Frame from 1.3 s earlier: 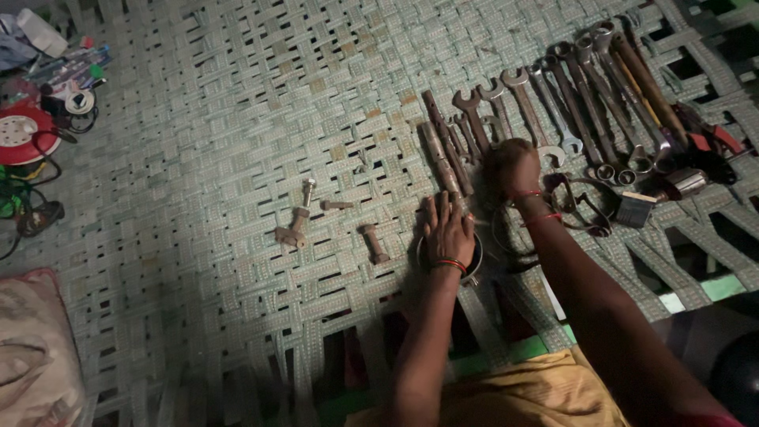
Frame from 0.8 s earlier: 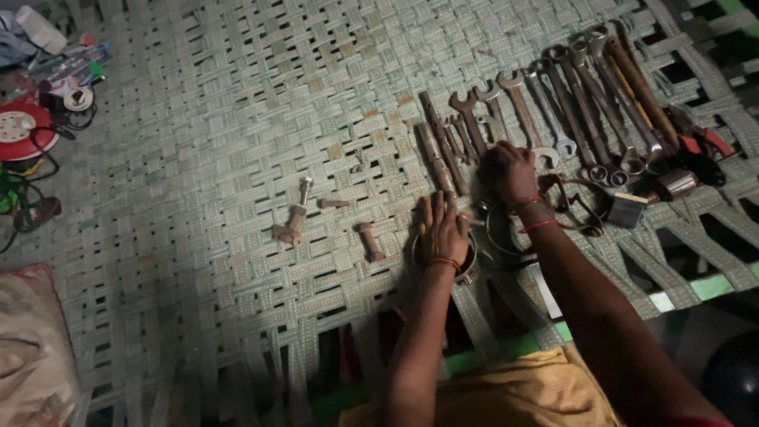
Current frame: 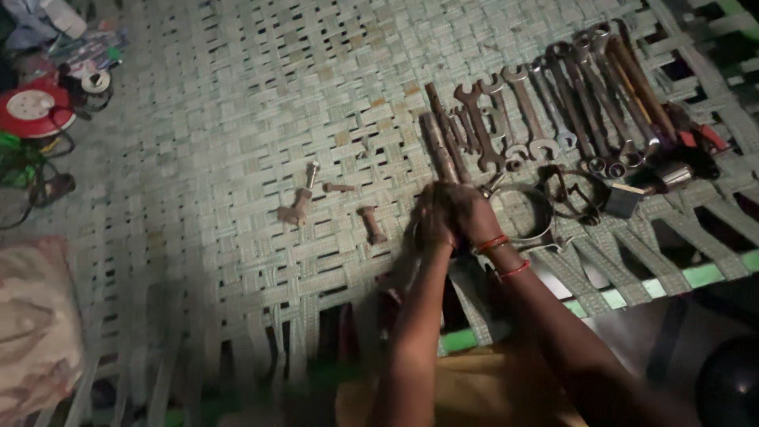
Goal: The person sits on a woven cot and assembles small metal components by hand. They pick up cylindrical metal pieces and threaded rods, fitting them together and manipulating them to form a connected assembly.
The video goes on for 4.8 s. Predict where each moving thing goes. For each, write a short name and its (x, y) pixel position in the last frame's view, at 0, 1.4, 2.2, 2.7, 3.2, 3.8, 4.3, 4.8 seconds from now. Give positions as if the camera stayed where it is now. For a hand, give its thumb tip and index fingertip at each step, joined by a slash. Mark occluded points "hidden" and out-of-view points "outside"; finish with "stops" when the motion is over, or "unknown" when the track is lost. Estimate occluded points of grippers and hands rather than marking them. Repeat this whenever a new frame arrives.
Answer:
rusty hex bolt: (301, 202) (311, 196) (327, 194) (347, 197) stops
rusty threaded bolt with nut: (291, 216) hidden hidden hidden (408, 187) (454, 197) (459, 201) (464, 206)
left hand: (460, 207)/(450, 188) (322, 210)/(319, 201) (344, 217)/(347, 206) (368, 213)/(369, 201) (421, 209)/(406, 176) (450, 217)/(440, 185) (455, 213)/(455, 200) (459, 213)/(458, 208)
right hand: (454, 203)/(445, 191) (441, 222)/(442, 209) (439, 226)/(439, 210) (439, 224)/(439, 211) (446, 212)/(442, 209) (459, 207)/(456, 201) (465, 205)/(462, 204) (475, 196)/(469, 200)

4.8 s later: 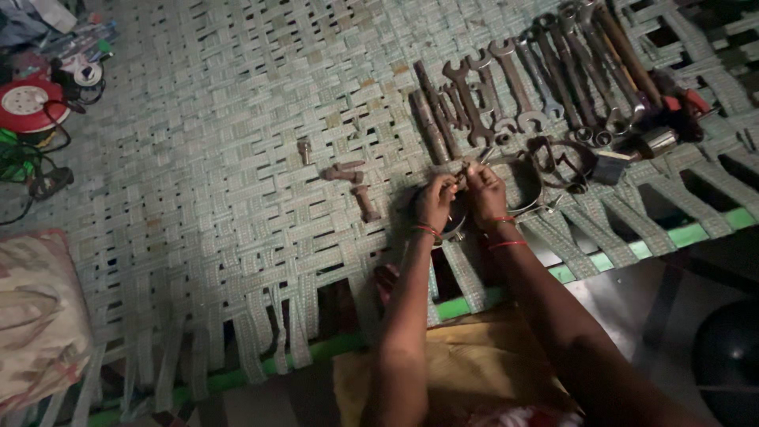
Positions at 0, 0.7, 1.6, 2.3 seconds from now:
rusty threaded bolt with nut: (459, 177) (455, 180) hidden (437, 192)
left hand: (455, 185)/(454, 181) (449, 185)/(442, 176) (444, 187)/(444, 181) (427, 186)/(426, 190)
right hand: (470, 168)/(464, 172) (472, 171)/(463, 173) (454, 187)/(456, 189) (448, 198)/(447, 191)

